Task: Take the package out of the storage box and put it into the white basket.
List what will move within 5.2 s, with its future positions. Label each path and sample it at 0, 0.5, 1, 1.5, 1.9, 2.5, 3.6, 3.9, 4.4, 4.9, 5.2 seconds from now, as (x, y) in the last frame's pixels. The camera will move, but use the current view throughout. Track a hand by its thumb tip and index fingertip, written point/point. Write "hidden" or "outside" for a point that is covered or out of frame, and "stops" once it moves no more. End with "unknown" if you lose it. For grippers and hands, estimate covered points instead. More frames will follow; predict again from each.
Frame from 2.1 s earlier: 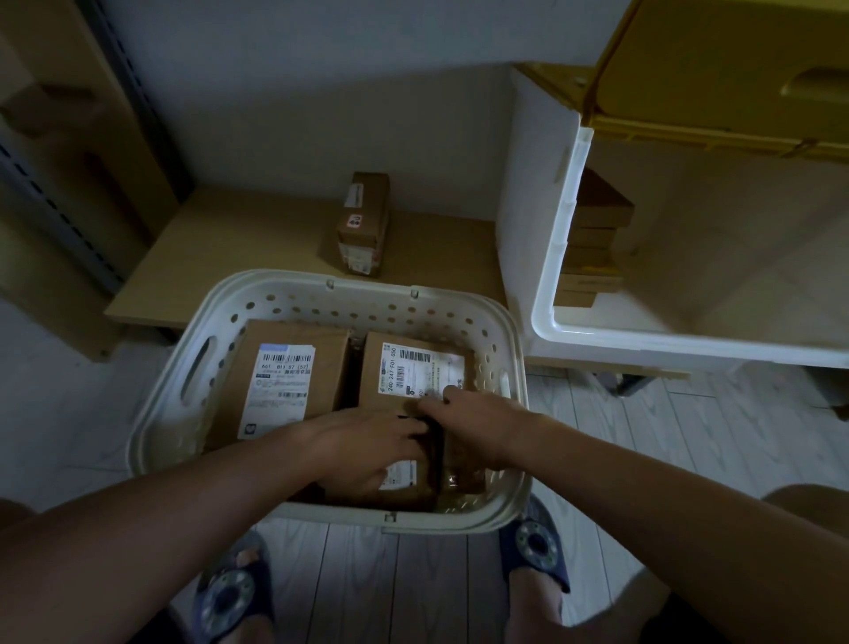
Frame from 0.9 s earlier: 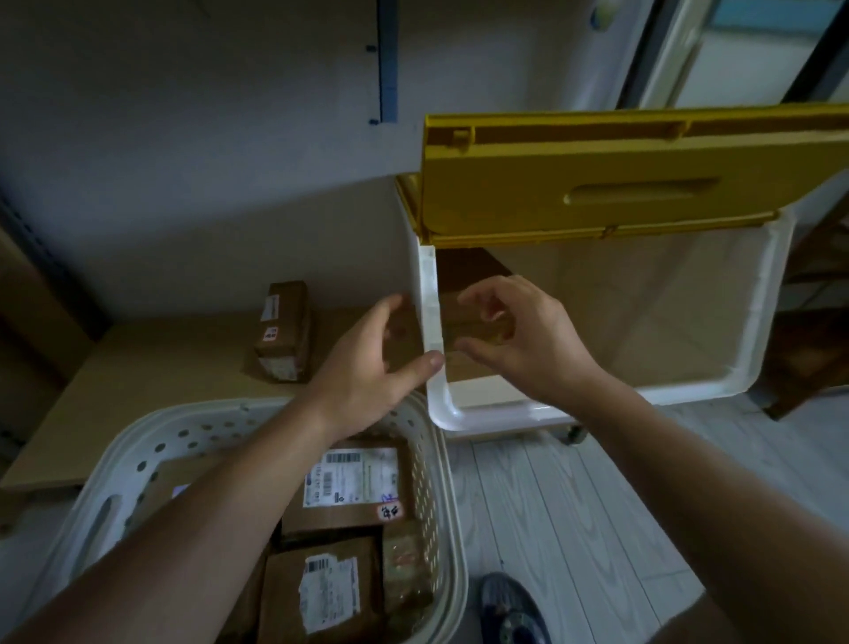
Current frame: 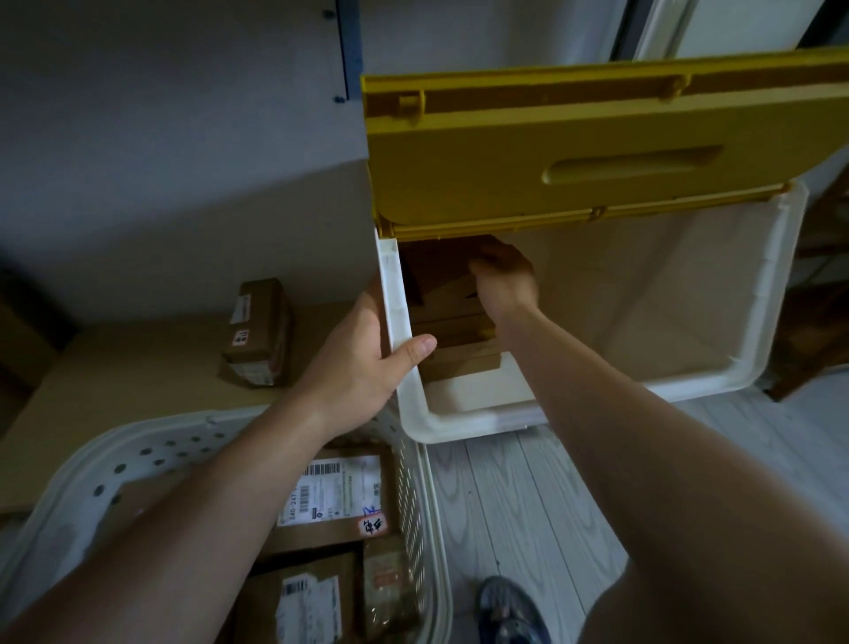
flat cardboard mailer with handwriting below label: (444, 270) (513, 322) (490, 364) (108, 365) (15, 343) (30, 317) (73, 333) (81, 334) (82, 318) (94, 350) (90, 349)
left hand: (435, 334)/(410, 285) (418, 380)/(402, 349) (333, 365)/(315, 365) outside outside outside/(53, 287) outside outside outside (8, 350)/(1, 358) outside
right hand: (480, 258)/(471, 247) (608, 298)/(642, 245) (619, 309)/(633, 296) (267, 289)/(291, 268) (154, 251)/(167, 249) (66, 320)/(49, 284) (186, 273)/(253, 237) (204, 261)/(240, 251) (193, 273)/(246, 251) (178, 291)/(183, 238) (181, 298)/(180, 236)

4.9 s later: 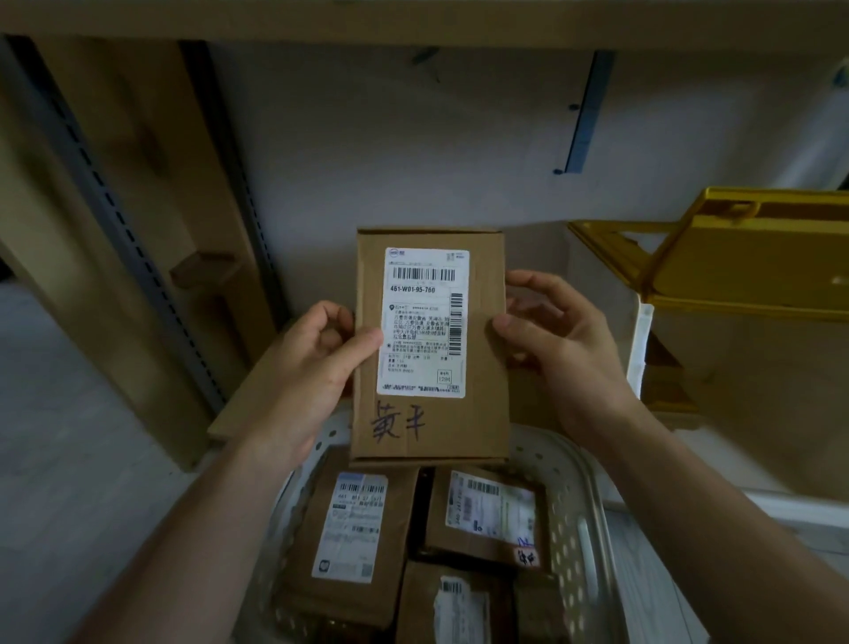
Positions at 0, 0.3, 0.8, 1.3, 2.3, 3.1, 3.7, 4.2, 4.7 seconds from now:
flat cardboard mailer with handwriting below label: (431, 345) (428, 344) (414, 350) (401, 391) (378, 420) (399, 425) stops
flat cardboard mailer with handwriting at lower corner: (662, 359) (662, 359) (662, 359) (662, 359) (662, 359) (662, 359) (662, 359) (662, 359) (643, 345)
left hand: (379, 332)/(363, 336) (372, 329)/(362, 333) (356, 332)/(346, 331) (319, 360)/(296, 319) (347, 415)/(342, 381) (386, 400)/(380, 344) (597, 413)/(590, 351) (650, 372)/(633, 354) (650, 373)/(633, 350)
right hand: (495, 316)/(503, 279) (494, 321)/(501, 276) (482, 324)/(487, 287) (440, 352)/(432, 320) (418, 410)/(391, 379) (440, 419)/(437, 347) (678, 423)/(687, 380) (685, 392)/(691, 351) (645, 352)/(658, 372)

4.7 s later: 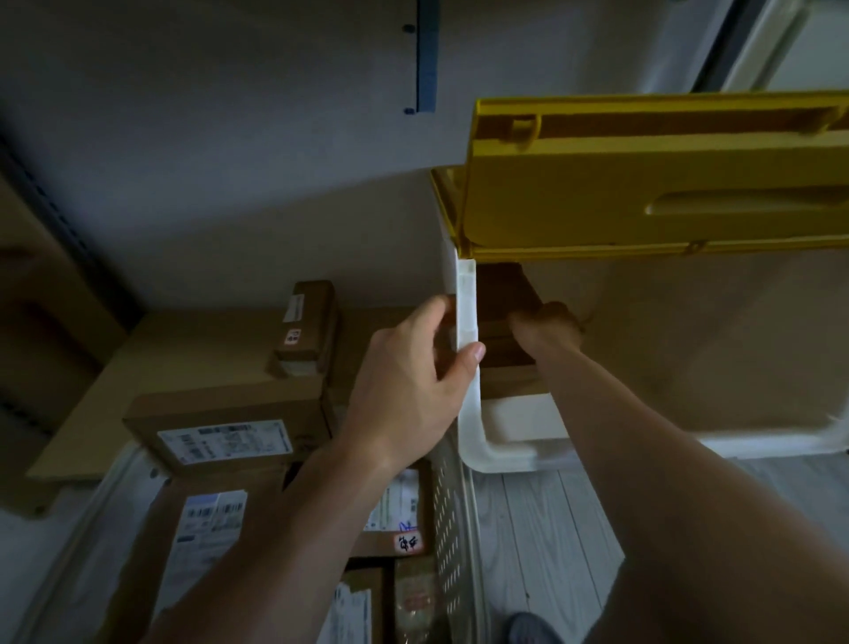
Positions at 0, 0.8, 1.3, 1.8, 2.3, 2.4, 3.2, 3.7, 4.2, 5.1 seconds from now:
flat cardboard mailer with handwriting at lower corner: (505, 299) (524, 313) (675, 382) (464, 406) (169, 345) (148, 344) (102, 350) (81, 388) (133, 337) (140, 291)
left hand: (481, 339)/(468, 312) (470, 357)/(464, 308) (473, 364)/(486, 352) (285, 329)/(256, 356) (34, 336)/outside (32, 346)/outside (16, 367)/(127, 289) outside/(129, 299) (3, 338)/outside outside
right hand: (511, 305)/(530, 323) (571, 295)/(573, 299) (803, 310)/(768, 337) (617, 283)/(591, 291) (339, 270)/(358, 294) (321, 267)/(339, 293) (144, 321)/(129, 280) (126, 334)/(176, 287) (238, 336)/(319, 249) (293, 274)/(343, 209)

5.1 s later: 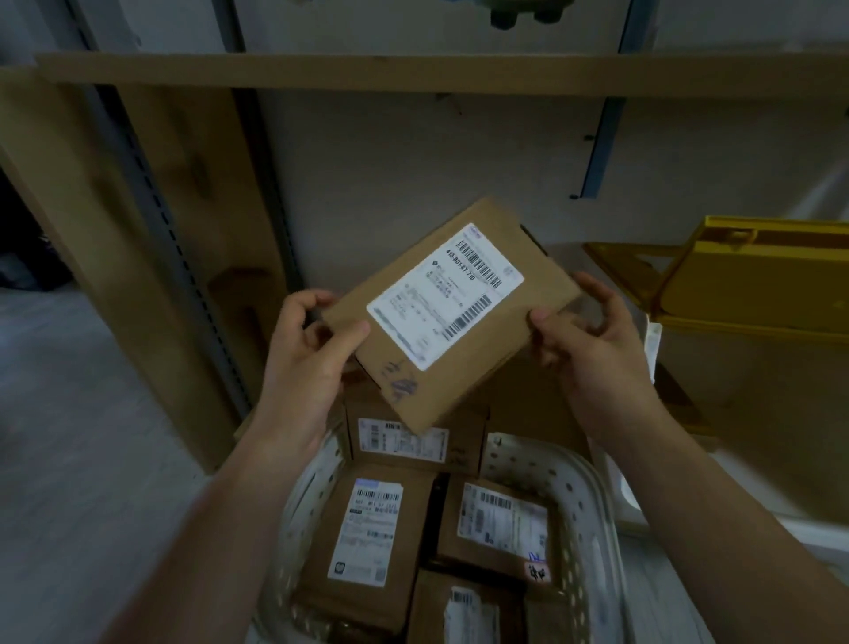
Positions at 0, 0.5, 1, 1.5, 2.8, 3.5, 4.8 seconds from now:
flat cardboard mailer with handwriting at lower corner: (448, 312) (449, 331) (432, 359) (405, 443) (427, 457) stops
flat cardboard mailer with handwriting above label: (672, 396) (672, 396) (672, 396) (672, 396) (672, 396) (672, 396) (649, 377)
left hand: (366, 322)/(350, 299) (386, 337)/(370, 348) (356, 329)/(325, 296) (351, 405)/(349, 367) (432, 393)/(449, 374) (646, 407)/(631, 346) (673, 407)/(642, 379)
right hand: (533, 315)/(568, 275) (495, 342)/(513, 277) (479, 354)/(486, 307) (417, 429)/(392, 400) (453, 427)/(447, 369) (689, 415)/(708, 380) (677, 381)/(681, 391)

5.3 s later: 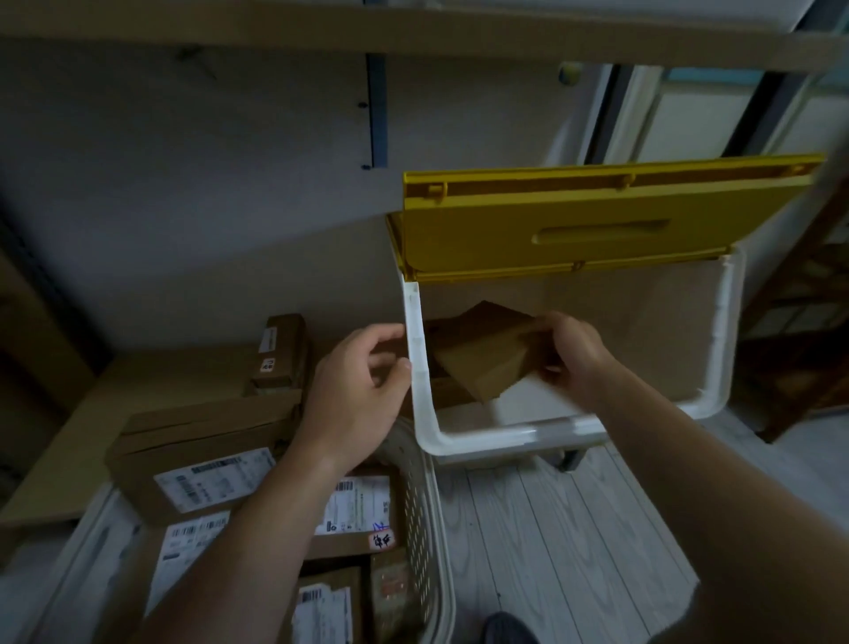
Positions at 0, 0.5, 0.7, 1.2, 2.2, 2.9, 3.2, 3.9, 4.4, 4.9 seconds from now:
flat cardboard mailer with handwriting above label: (488, 349) (566, 379) (561, 390) (329, 376) (228, 366) (233, 348) (205, 353) (248, 345) (237, 332) (232, 342)
left hand: (407, 358)/(409, 324) (400, 369)/(410, 344) (397, 370)/(404, 344) (195, 329)/(190, 322) (146, 354)/(105, 333) (110, 374)/(207, 325) outside/(162, 305) (72, 343)/(103, 321) (116, 362)/(82, 371) (140, 361)/(126, 366)
right hand: (538, 325)/(534, 327) (666, 335)/(641, 335) (661, 331)/(626, 335) (410, 295)/(391, 302) (288, 288)/(211, 309) (200, 343)/(236, 303) (246, 323)/(290, 303) (308, 296)/(337, 289) (306, 300)/(344, 275) (257, 337)/(268, 255)

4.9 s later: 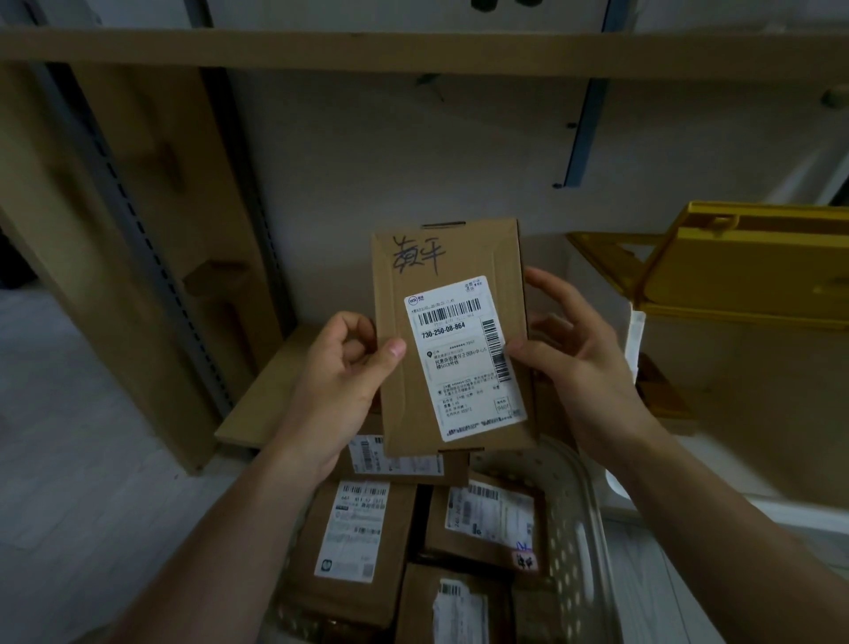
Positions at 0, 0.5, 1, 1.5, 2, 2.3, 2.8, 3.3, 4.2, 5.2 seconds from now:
flat cardboard mailer with handwriting above label: (454, 337) (436, 346) (398, 437) (371, 460) (370, 460) (376, 463) (402, 543) stops
flat cardboard box with black panel: (663, 400) (663, 400) (663, 400) (663, 400) (663, 400) (663, 400) (663, 400) (650, 392) (634, 382) (709, 382)
left hand: (399, 341)/(385, 342) (375, 336)/(364, 331) (341, 412)/(337, 398) (330, 436)/(322, 442) (327, 415)/(327, 410) (336, 401)/(336, 373) (423, 395)/(433, 361) (551, 399)/(551, 358) (634, 397)/(630, 392) (625, 417)/(646, 355)
right hand: (502, 340)/(523, 265) (495, 340)/(503, 297) (404, 420)/(384, 380) (374, 449)/(350, 416) (377, 458)/(356, 415) (386, 442)/(372, 395) (458, 442)/(454, 384) (614, 409)/(616, 364) (655, 401)/(673, 398) (842, 392)/(818, 381)

